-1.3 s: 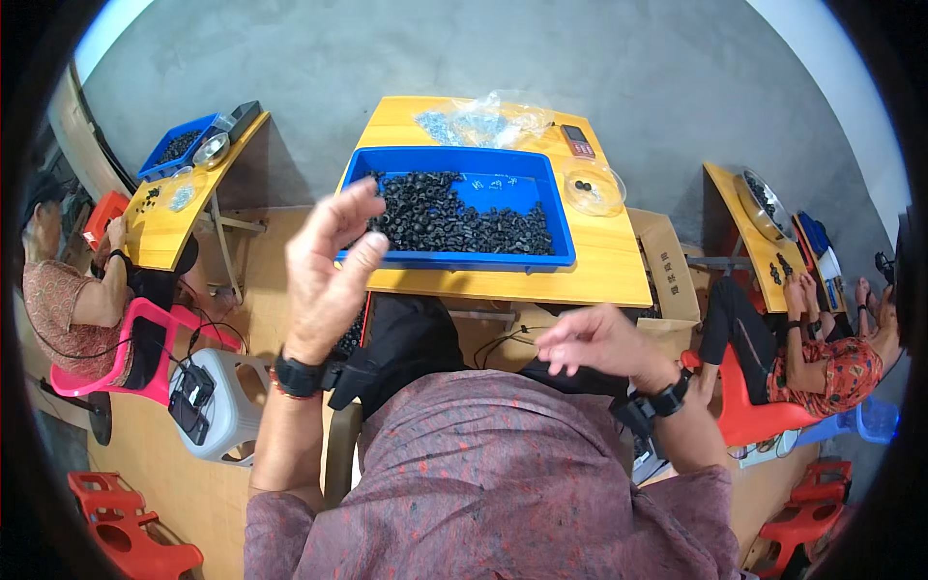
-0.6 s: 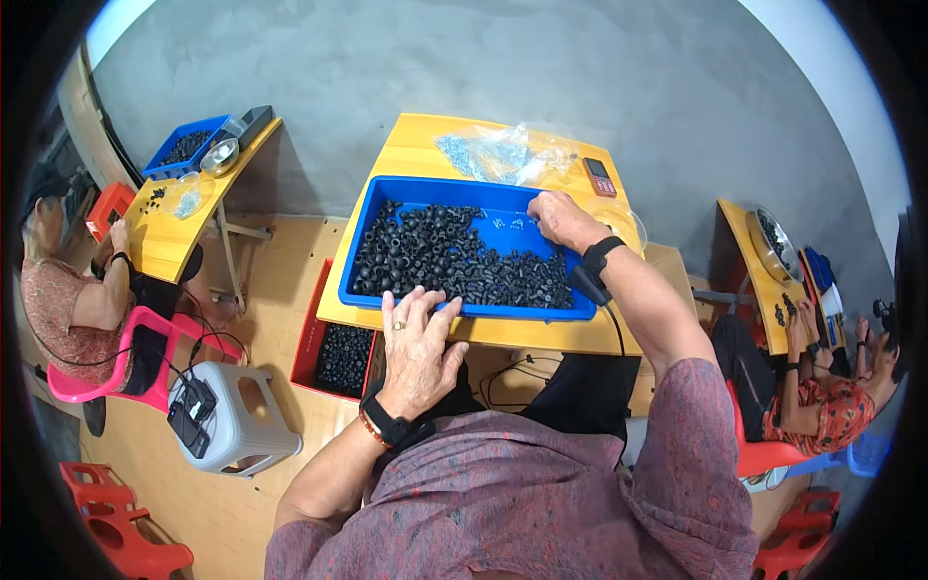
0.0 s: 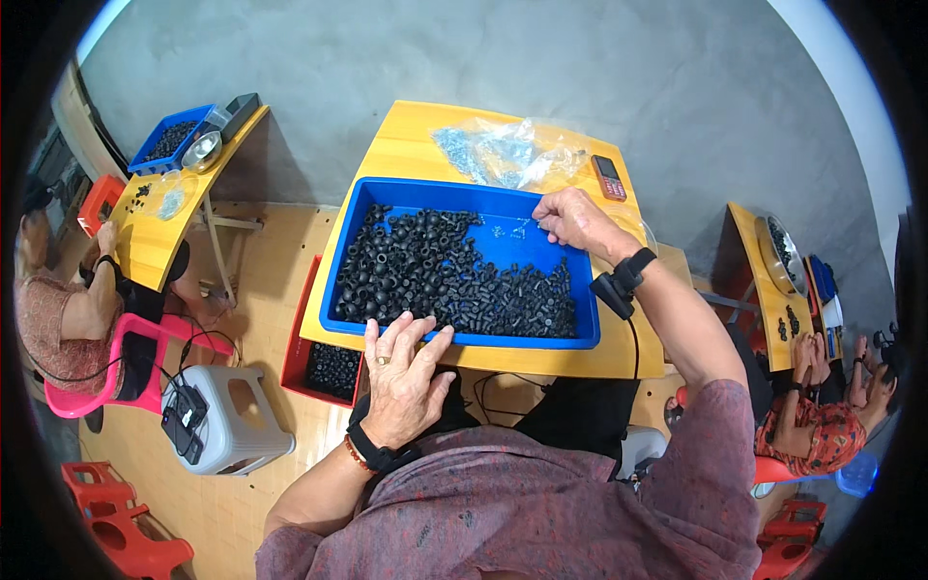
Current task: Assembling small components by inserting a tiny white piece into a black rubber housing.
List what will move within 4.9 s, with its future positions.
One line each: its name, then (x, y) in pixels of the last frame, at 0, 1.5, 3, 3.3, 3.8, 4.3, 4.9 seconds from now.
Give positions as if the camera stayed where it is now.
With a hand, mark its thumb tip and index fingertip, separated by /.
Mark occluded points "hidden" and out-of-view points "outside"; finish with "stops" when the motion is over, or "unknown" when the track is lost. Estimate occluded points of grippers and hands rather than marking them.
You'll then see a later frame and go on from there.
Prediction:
right hand: (545, 221)/(538, 220) (530, 233)/(526, 234) (533, 234)/(537, 233) (535, 223)/(535, 223) (536, 221)/(541, 227) (512, 228)/(506, 222) (519, 225)/(519, 223)

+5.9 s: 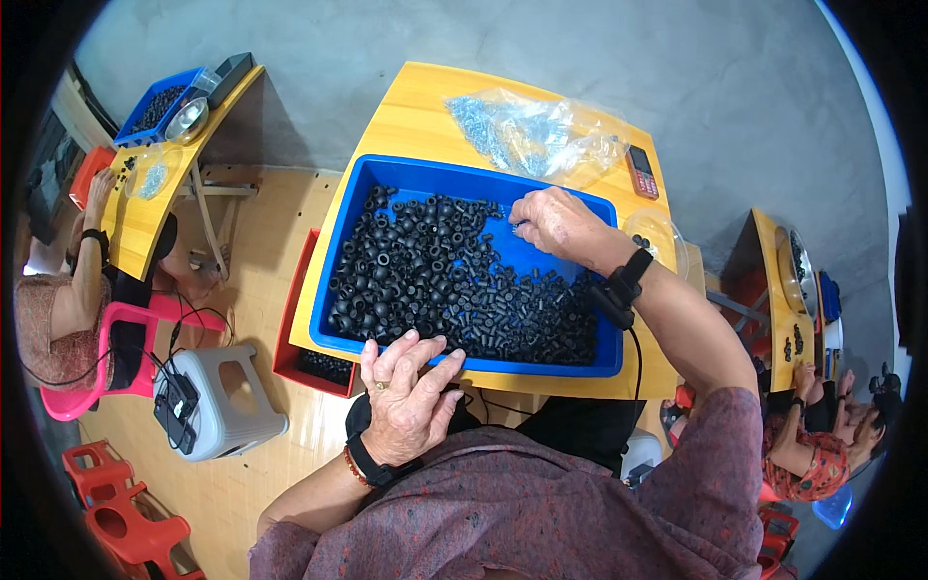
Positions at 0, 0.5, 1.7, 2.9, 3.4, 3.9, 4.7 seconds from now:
tiny whitish insert: hidden hidden hidden hidden hidden (548, 273) (492, 323)
left hand: (452, 395)/(459, 359) (451, 394)/(460, 359) (447, 389)/(457, 354) (492, 346)/(483, 335) (491, 344)/(487, 335) (483, 337)/(483, 324) (483, 336)/(482, 324)
right hand: (522, 230)/(519, 223) (540, 227)/(541, 227) (490, 259)/(486, 251) (553, 304)/(549, 291) (593, 259)/(589, 260) (559, 271)/(555, 267) (502, 320)/(495, 311)

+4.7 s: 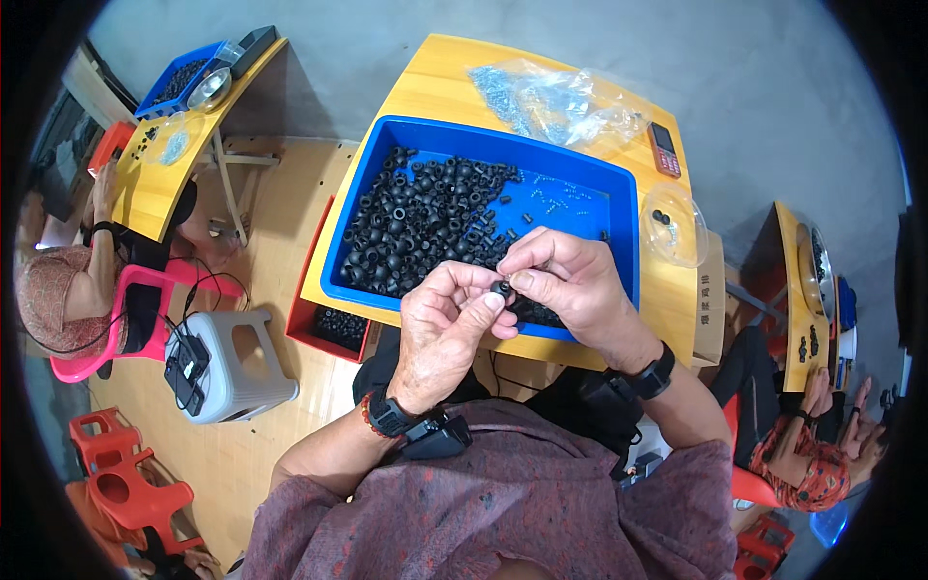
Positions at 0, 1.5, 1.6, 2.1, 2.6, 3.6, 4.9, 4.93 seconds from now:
round black rubber housing: (502, 291) (480, 277) (484, 280) (490, 282) (502, 290) (507, 292) (515, 306) (515, 306)
small black cylindrical plug: (528, 219) (528, 219) (527, 225) (520, 261) (521, 276) (510, 287) hidden hidden
left hand: (496, 294)/(494, 282) (477, 282)/(476, 266) (481, 282)/(482, 267) (486, 286)/(489, 271) (496, 293)/(499, 279) (498, 297)/(499, 284) (510, 309)/(509, 296) (510, 309)/(509, 295)
right hand: (515, 279)/(508, 269) (542, 216)/(534, 205) (534, 219)/(528, 209) (526, 259)/(520, 243) (530, 280)/(519, 266) (521, 289)/(509, 279) (535, 301)/(510, 285) (534, 302)/(511, 285)

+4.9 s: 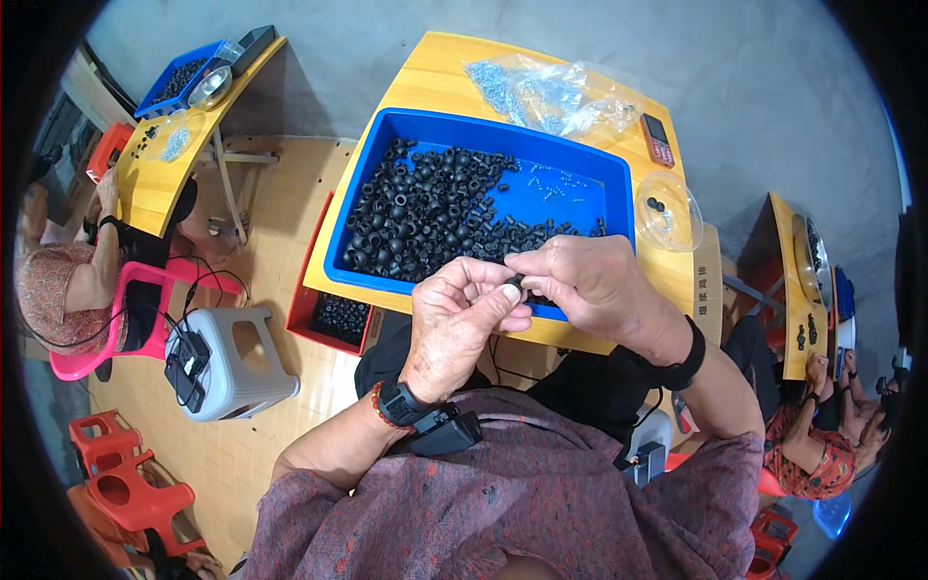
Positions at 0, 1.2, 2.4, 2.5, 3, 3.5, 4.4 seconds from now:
left hand: (510, 289)/(509, 276) (511, 290)/(514, 283) (508, 282)/(513, 273) (509, 283)/(515, 275) (512, 287)/(512, 289) (521, 300)/(516, 306) (512, 286)/(516, 273)
right hand: (534, 281)/(510, 264) (528, 320)/(509, 276) (529, 299)/(525, 262) (530, 297)/(527, 260) (522, 308)/(522, 267) (529, 321)/(526, 287) (537, 287)/(525, 270)

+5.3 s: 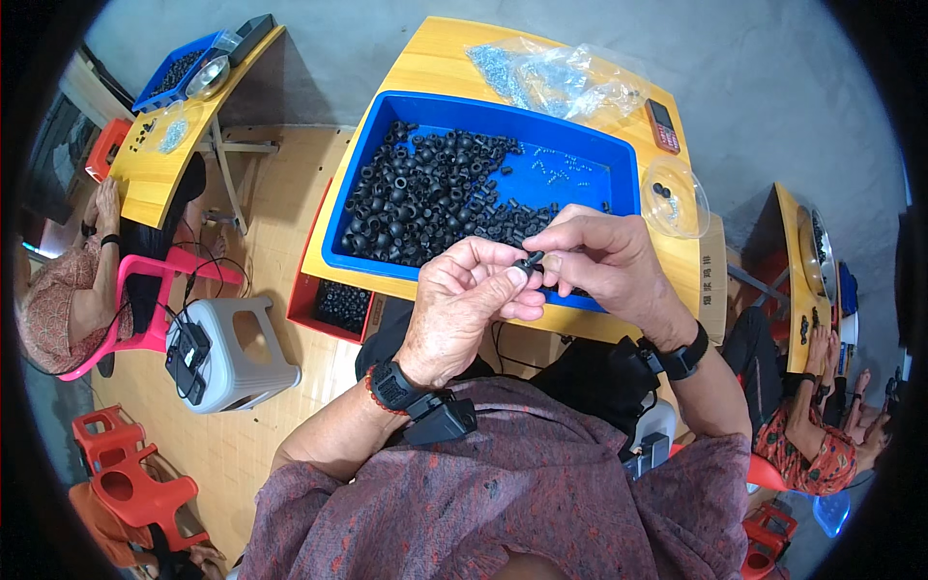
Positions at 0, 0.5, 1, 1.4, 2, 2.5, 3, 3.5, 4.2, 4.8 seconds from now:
round black rubber housing: (522, 267) (524, 270) (524, 270) (520, 268) (520, 267) (520, 268) (493, 248) (494, 251) (483, 239) (499, 249)
left hand: (514, 269)/(519, 254) (514, 269)/(521, 259) (515, 270)/(520, 258) (515, 270)/(517, 255) (514, 270)/(513, 252) (515, 269)/(515, 253) (488, 250)/(491, 240) (496, 253)/(492, 243) (490, 244)/(481, 225) (499, 253)/(496, 238)
right hand: (553, 260)/(530, 247) (554, 260)/(526, 253) (550, 265)/(523, 255) (554, 257)/(530, 247) (549, 258)/(525, 248) (554, 249)/(537, 235) (523, 273)/(517, 251) (520, 253)/(506, 234) (526, 238)/(510, 224) (528, 238)/(522, 226)

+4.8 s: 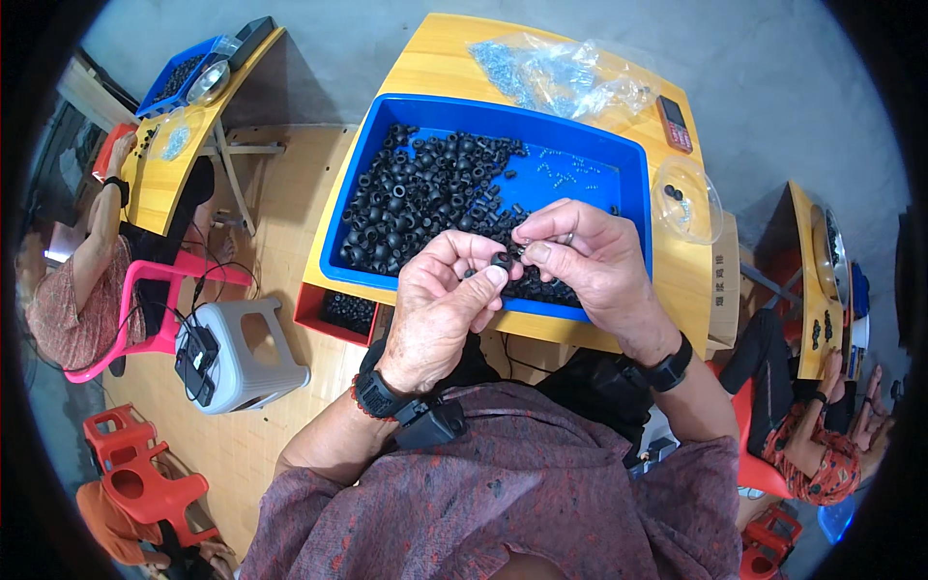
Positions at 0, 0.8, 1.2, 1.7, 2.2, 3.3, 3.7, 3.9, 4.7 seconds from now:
round black rubber housing: (500, 261) (492, 255) (487, 251) (477, 243) (474, 242) (481, 245) (478, 243) (485, 250) (514, 269)
left hand: (499, 265)/(497, 249) (497, 265)/(496, 252) (479, 254)/(482, 238) (465, 248)/(473, 234) (461, 248)/(469, 235) (472, 254)/(477, 236) (473, 251)/(473, 235) (483, 256)/(484, 242) (506, 277)/(508, 256)
right hand: (530, 250)/(524, 237) (525, 274)/(503, 253) (515, 286)/(517, 264) (510, 277)/(507, 256) (486, 286)/(488, 265) (515, 262)/(512, 251) (524, 258)/(525, 247) (535, 261)/(537, 251) (538, 264)/(536, 251)

